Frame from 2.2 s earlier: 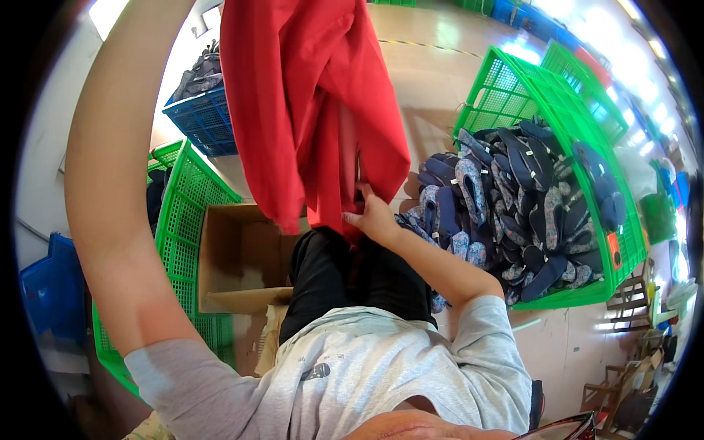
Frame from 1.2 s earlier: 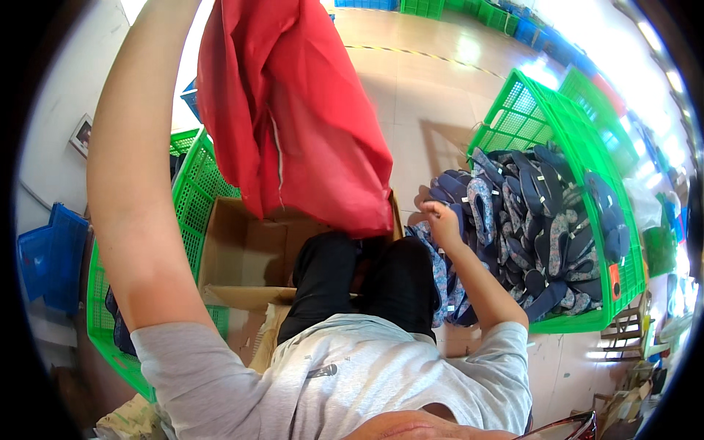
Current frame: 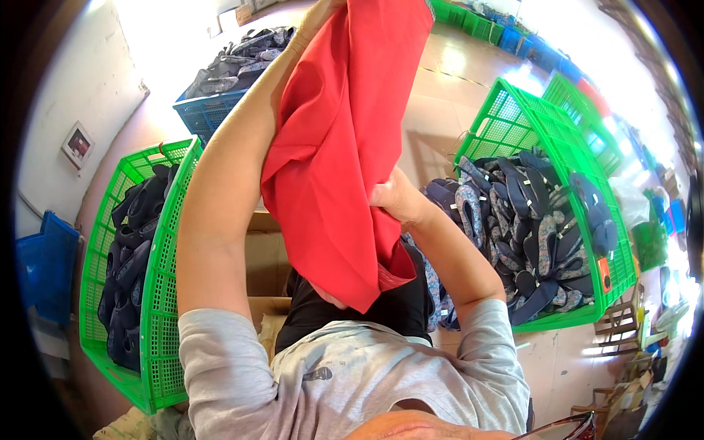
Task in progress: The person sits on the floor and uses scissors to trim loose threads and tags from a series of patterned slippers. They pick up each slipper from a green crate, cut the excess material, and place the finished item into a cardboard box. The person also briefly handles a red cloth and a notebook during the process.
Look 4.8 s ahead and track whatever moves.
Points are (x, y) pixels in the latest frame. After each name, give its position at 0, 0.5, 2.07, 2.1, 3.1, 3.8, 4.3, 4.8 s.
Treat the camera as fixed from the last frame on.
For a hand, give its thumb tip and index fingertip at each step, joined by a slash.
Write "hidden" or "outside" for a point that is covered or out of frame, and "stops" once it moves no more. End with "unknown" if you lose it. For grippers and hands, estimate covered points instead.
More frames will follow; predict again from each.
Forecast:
red cloth: (343, 154) (352, 154) (386, 190) (379, 190) (389, 191) (321, 229) (346, 230) (349, 255)
left hand: (353, 21)/(365, 24) (368, 40)/(376, 53) (387, 170)/(389, 160) (382, 168)/(385, 158) (345, 140)/(349, 139) (308, 219)/(344, 220) (317, 225)/(347, 233) unknown
right hand: (357, 195)/(343, 146) (346, 176)/(347, 145) (420, 145)/(416, 152) (429, 145)/(425, 156) (405, 165)/(408, 154) (335, 237)/(334, 205) (365, 212)/(366, 198) (375, 240)/(362, 234)

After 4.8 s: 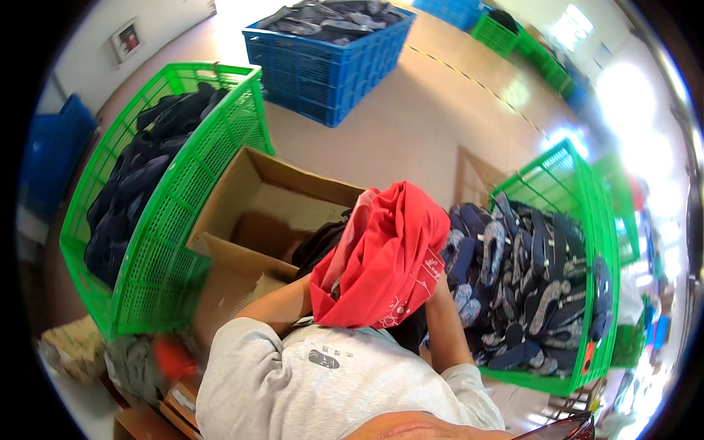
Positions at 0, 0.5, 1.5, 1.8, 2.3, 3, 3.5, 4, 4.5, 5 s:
red cloth: (385, 255) (323, 259) (176, 421) (186, 420) (191, 421) (194, 423) (193, 426) stops
right hand: (418, 251)/(405, 240) (349, 246)/(341, 233) (273, 272)/(266, 268) (275, 278)/(268, 274) (278, 282)/(270, 277) (279, 288)/(272, 282) stops

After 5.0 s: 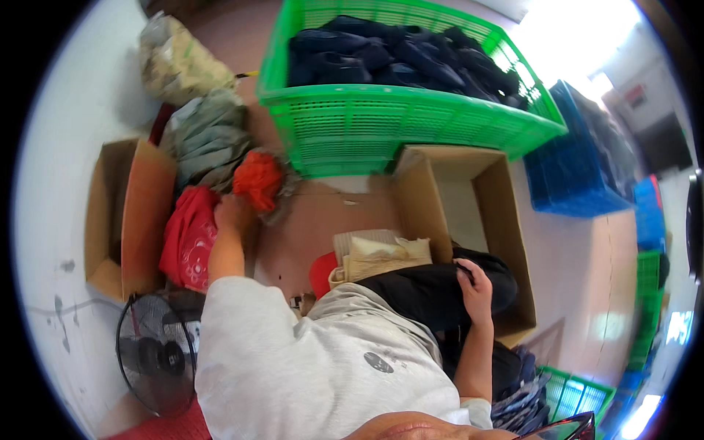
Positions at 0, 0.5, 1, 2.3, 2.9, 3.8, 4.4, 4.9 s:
small thread scissors: hidden hidden hidden (549, 392) (510, 346) (469, 434) (434, 385) (438, 422)
navy floral slipper: hidden hidden hidden hidden (491, 394) (491, 394) (465, 377) (470, 405)
left hand: (241, 205)/(236, 202) (368, 218)/(378, 202) (492, 308)/(500, 309) (524, 353)/(517, 359) (497, 347)/(494, 348) (517, 306)/(522, 309) stops
right hand: (460, 272)/(459, 262) (481, 300)/(479, 291) (507, 416)/(511, 411) (547, 393)/(545, 388) (508, 353)/(507, 339) (472, 427)/(474, 427) (435, 386)/(438, 392) (444, 415)/(441, 418)

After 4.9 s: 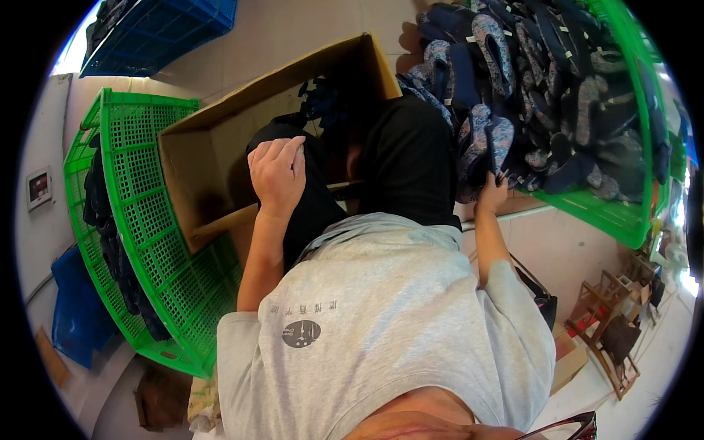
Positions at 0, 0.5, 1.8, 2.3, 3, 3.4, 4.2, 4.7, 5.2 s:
small thread scissors: (499, 178) (502, 124) (324, 199) (326, 194) (336, 177) (330, 172) (316, 167) stops
navy floral slipper: (482, 148) (450, 94) (295, 214) (289, 217) (284, 210) (284, 210) (287, 217) stops
left hand: (299, 149)/(303, 140) (283, 150)/(284, 137) (279, 202)/(275, 177) (282, 185)/(290, 163) (297, 169)/(290, 167) (302, 154)/(294, 156) (313, 148)/(311, 152) stops
right hand: (491, 171)/(496, 169) (473, 118)/(479, 110) (309, 216)/(307, 211) (312, 214)/(309, 210) (326, 190)/(321, 194) (332, 176)/(330, 179) (314, 172)/(317, 177) stops

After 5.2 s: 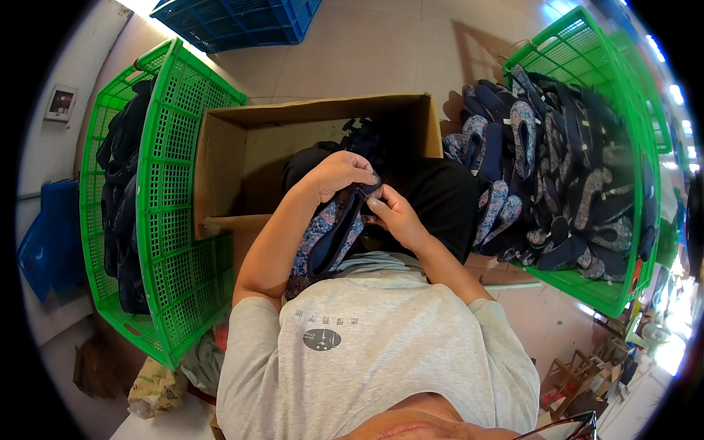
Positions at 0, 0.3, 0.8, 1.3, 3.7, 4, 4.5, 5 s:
left hand: (374, 179)/(368, 182) (374, 179)/(368, 182) (375, 179)/(368, 182) (375, 178)/(369, 182) (349, 198)/(343, 196) (349, 198)/(343, 196) (349, 199)/(346, 198) (352, 200)/(351, 199)

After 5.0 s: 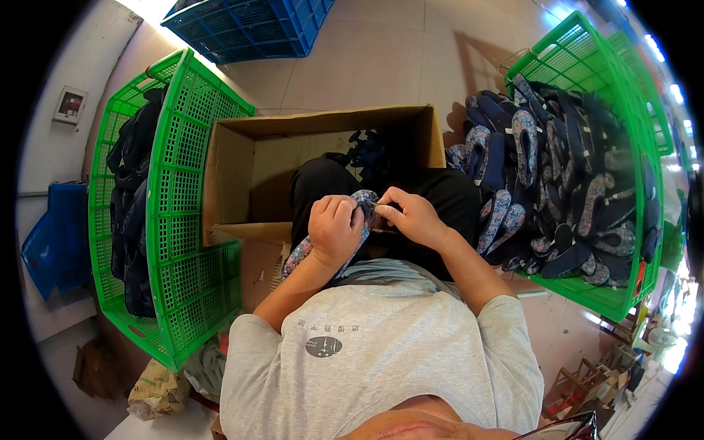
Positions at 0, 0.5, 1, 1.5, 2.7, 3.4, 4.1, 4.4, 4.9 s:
small thread scissors: (377, 206) (374, 205) (375, 204) (378, 206) (394, 192) (372, 188) (363, 172) (351, 164) (355, 153)
navy floral slipper: (334, 242) (334, 242) (334, 242) (335, 241) (335, 224) (333, 217) (335, 222) (339, 220) (344, 222)
left hand: (356, 208)/(355, 207) (361, 211)/(360, 208) (363, 212)/(360, 214) (363, 213)/(363, 212) (317, 193)/(311, 193) (322, 183)/(315, 182) (343, 182)/(348, 168) (337, 169)/(338, 149) (342, 166)/(341, 153)
right hand: (378, 210)/(384, 207) (378, 210)/(385, 209) (381, 206)/(389, 202) (382, 210)/(384, 207) (381, 204)/(385, 200) (359, 202)/(362, 183) (355, 190)/(365, 160) (350, 177)/(355, 155) (361, 168)/(362, 155)

